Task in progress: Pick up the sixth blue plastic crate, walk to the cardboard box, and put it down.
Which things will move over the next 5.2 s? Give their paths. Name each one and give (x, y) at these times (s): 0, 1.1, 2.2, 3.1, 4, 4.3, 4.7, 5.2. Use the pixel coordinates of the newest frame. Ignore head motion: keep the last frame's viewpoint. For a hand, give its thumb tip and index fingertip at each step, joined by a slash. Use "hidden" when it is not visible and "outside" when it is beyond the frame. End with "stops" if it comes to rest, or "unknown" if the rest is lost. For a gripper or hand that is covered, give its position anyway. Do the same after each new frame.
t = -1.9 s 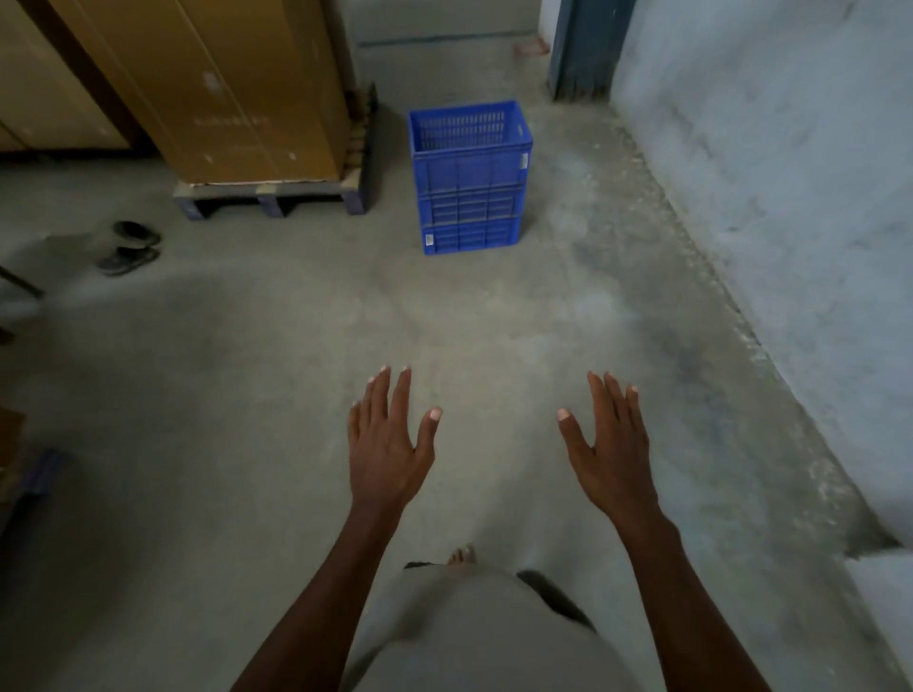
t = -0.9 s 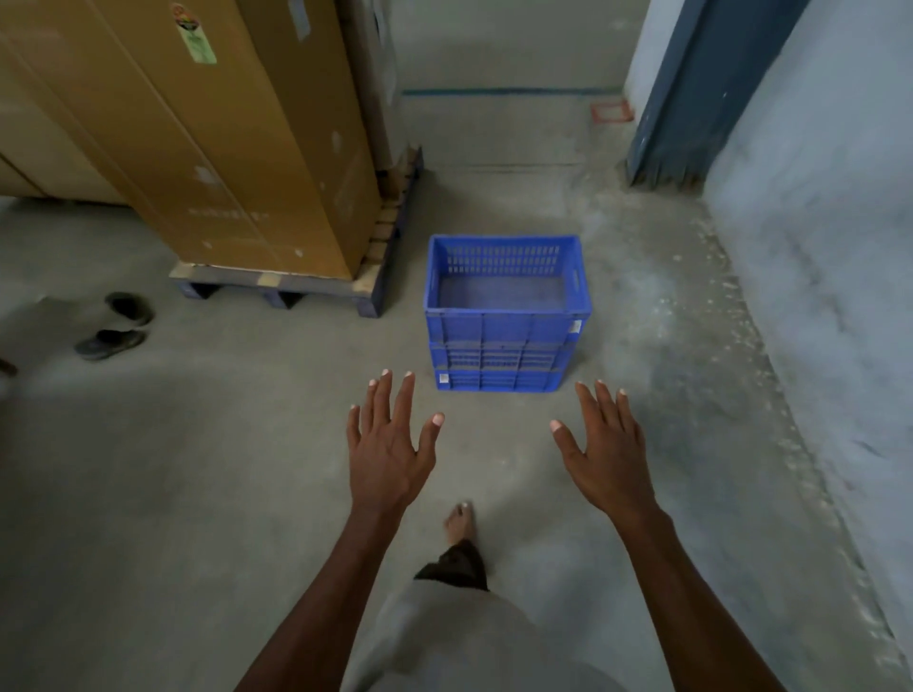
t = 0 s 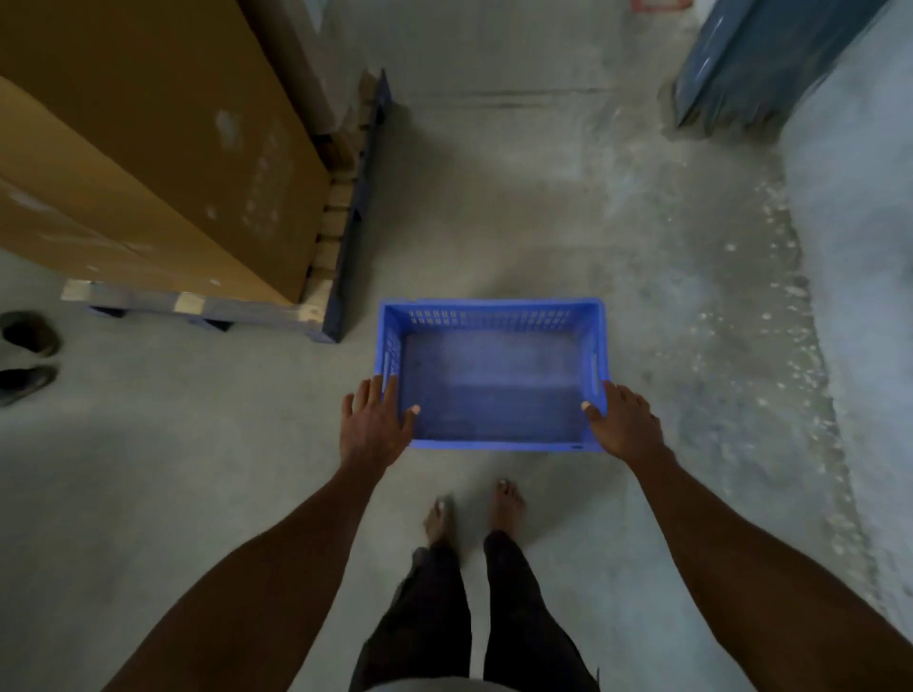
blue plastic crate with solid base: (494, 375) (494, 376) (597, 456) outside hidden hidden hidden hidden
left hand: (413, 411)/(390, 391) (374, 331)/(402, 355) (471, 232)/(451, 292) outside unknown
right hand: (588, 407)/(609, 388) (605, 338)/(579, 365) outside/(857, 616) unknown

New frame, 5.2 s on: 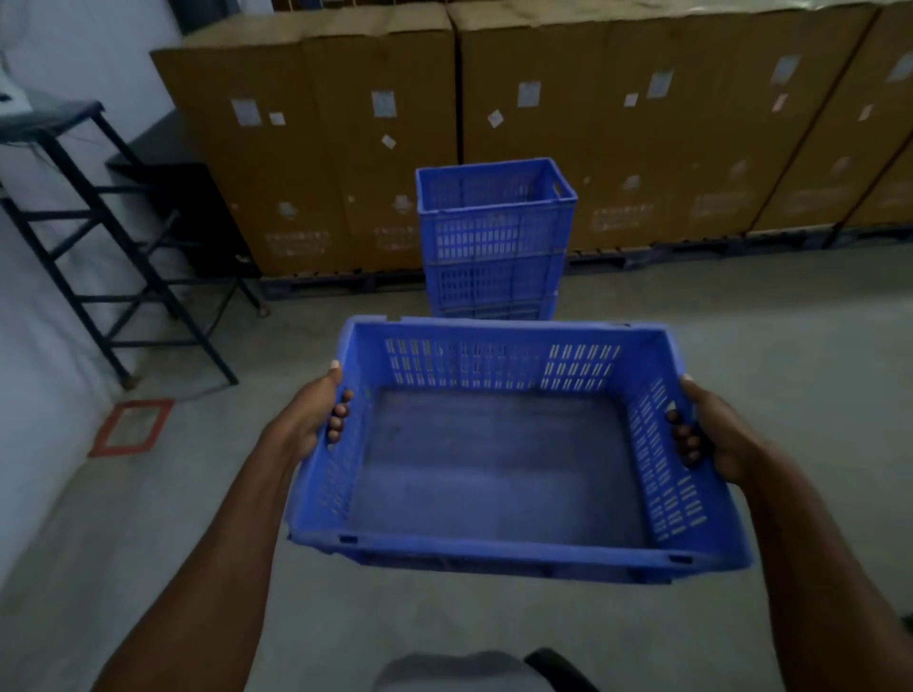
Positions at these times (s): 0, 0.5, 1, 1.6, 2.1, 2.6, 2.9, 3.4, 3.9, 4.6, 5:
blue plastic crate with solid base: (511, 448) (540, 225) (524, 126) (495, 114) (498, 125) (499, 133) (499, 131) (500, 132) (501, 131) (506, 107) (506, 107)
left hand: (338, 360)/(346, 396) (406, 182)/(413, 210) (411, 101)/(422, 122) (405, 92)/(414, 111) (410, 108)/(419, 126) (411, 113)/(421, 133) (410, 113)/(421, 130) (412, 115)/(422, 133) (411, 113)/(419, 128) (446, 96)/(427, 86) (415, 134)/(388, 129)
right hand: (678, 375)/(676, 420) (649, 172)/(650, 200) (606, 81)/(605, 95) (568, 79)/(566, 90) (565, 91)/(564, 102) (566, 102)/(564, 113) (565, 102)/(562, 113) (566, 104)/(564, 112) (567, 100)/(561, 117) (522, 83)/(532, 71) (460, 98)/(460, 85)

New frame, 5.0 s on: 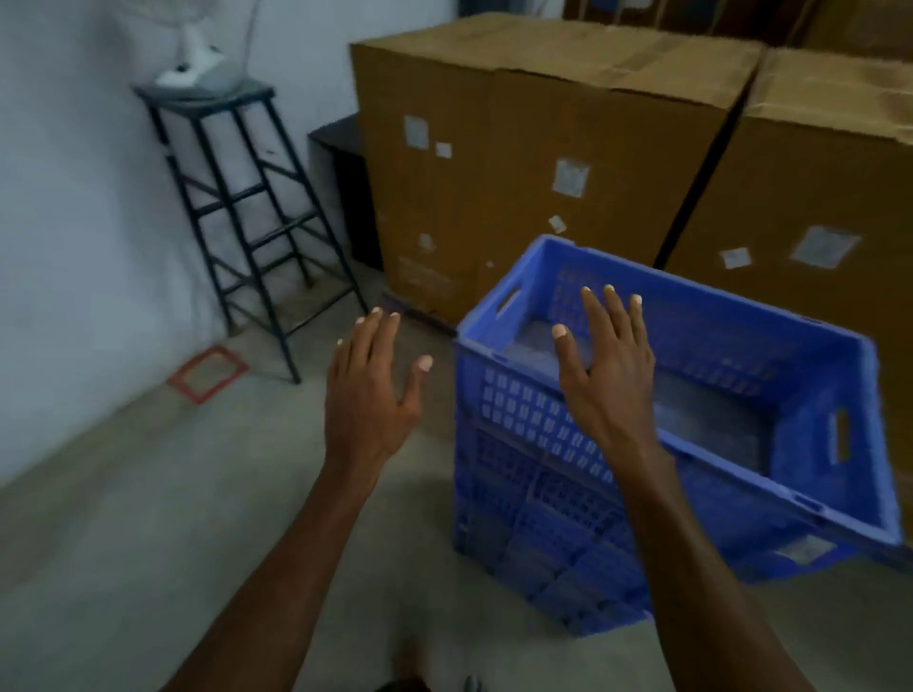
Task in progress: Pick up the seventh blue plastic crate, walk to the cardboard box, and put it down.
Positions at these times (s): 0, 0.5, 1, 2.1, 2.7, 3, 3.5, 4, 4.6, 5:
left hand: (421, 358)/(390, 320) outside unknown
right hand: (562, 327)/(590, 289) (78, 655)/(102, 569) outside unknown

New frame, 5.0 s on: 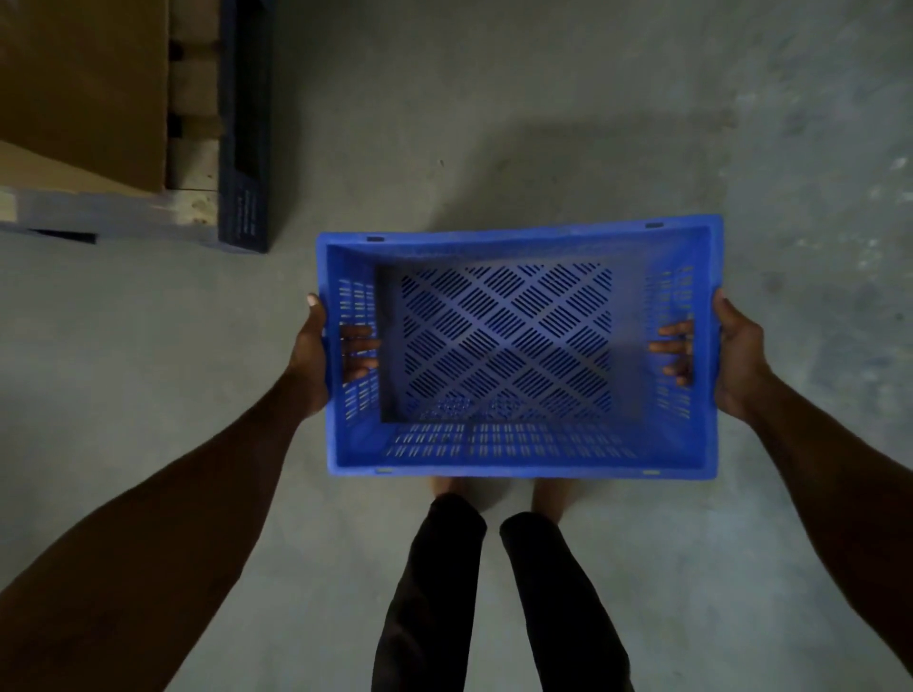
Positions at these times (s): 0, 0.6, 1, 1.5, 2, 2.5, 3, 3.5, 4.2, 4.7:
blue plastic crate with lattice base: (521, 350) (739, 498) hidden hidden hidden hidden hidden outside outside hidden

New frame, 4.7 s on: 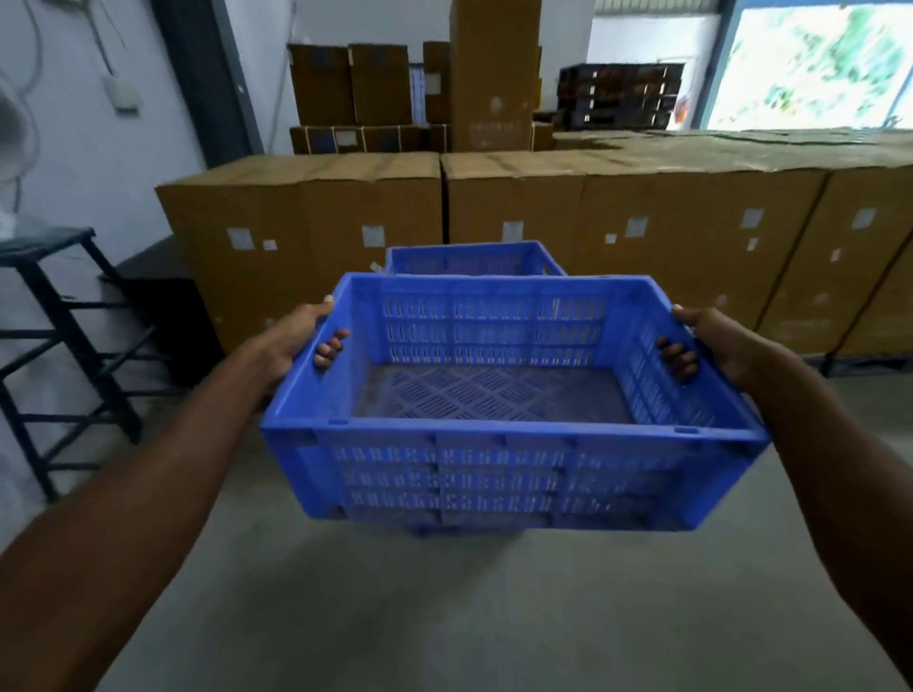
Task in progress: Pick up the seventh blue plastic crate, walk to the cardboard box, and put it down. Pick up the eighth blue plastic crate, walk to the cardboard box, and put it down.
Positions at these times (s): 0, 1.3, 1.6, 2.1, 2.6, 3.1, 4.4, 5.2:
blue plastic crate with lattice base: (508, 399) (485, 226) (481, 232) (478, 236) (478, 236) (477, 236) hidden hidden
left hand: (336, 298)/(342, 335) (391, 185)/(398, 198) (387, 196)/(393, 206) (381, 194)/(390, 212) (379, 190)/(388, 209) (385, 190)/(384, 210) (262, 474)/(200, 505) unknown
right hand: (667, 308)/(666, 342) (565, 180)/(560, 191) (556, 184)/(553, 192) (553, 188)/(549, 200) (551, 186)/(549, 202) (550, 189)/(550, 203) (315, 390)/(293, 386) unknown

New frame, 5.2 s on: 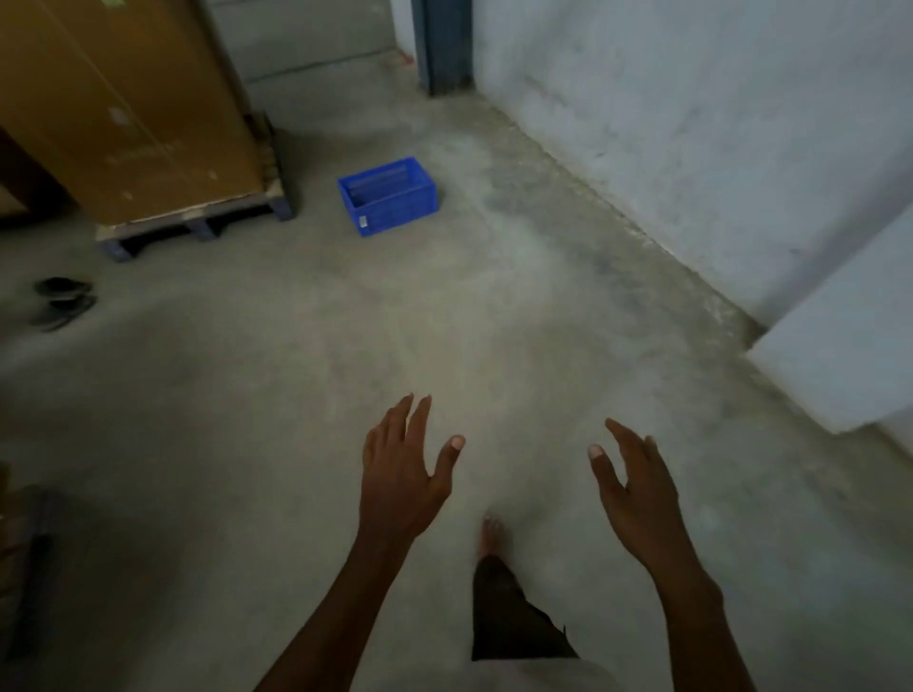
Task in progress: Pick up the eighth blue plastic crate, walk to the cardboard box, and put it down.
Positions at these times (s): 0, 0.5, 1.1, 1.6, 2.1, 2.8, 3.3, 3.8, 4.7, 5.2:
bright blue plastic crate with lattice base: (388, 195) (388, 195) (388, 195) (388, 195) (388, 195) (388, 195) (395, 205) (388, 176) (369, 22) outside
left hand: (455, 436)/(425, 398) (386, 231)/(360, 228) (384, 90)/(372, 97) (359, 58)/(348, 70) (341, 76)/(334, 90) (356, 182)/(349, 187) (377, 244)/(378, 253) (341, 173)/(352, 178) outside/(310, 11) outside
right hand: (597, 448)/(608, 419) (474, 213)/(480, 202) (451, 97)/(459, 101) (407, 45)/(417, 65) (385, 76)/(392, 83) (416, 164)/(426, 166) (418, 160)/(418, 174) (420, 152)/(417, 162) outside outside

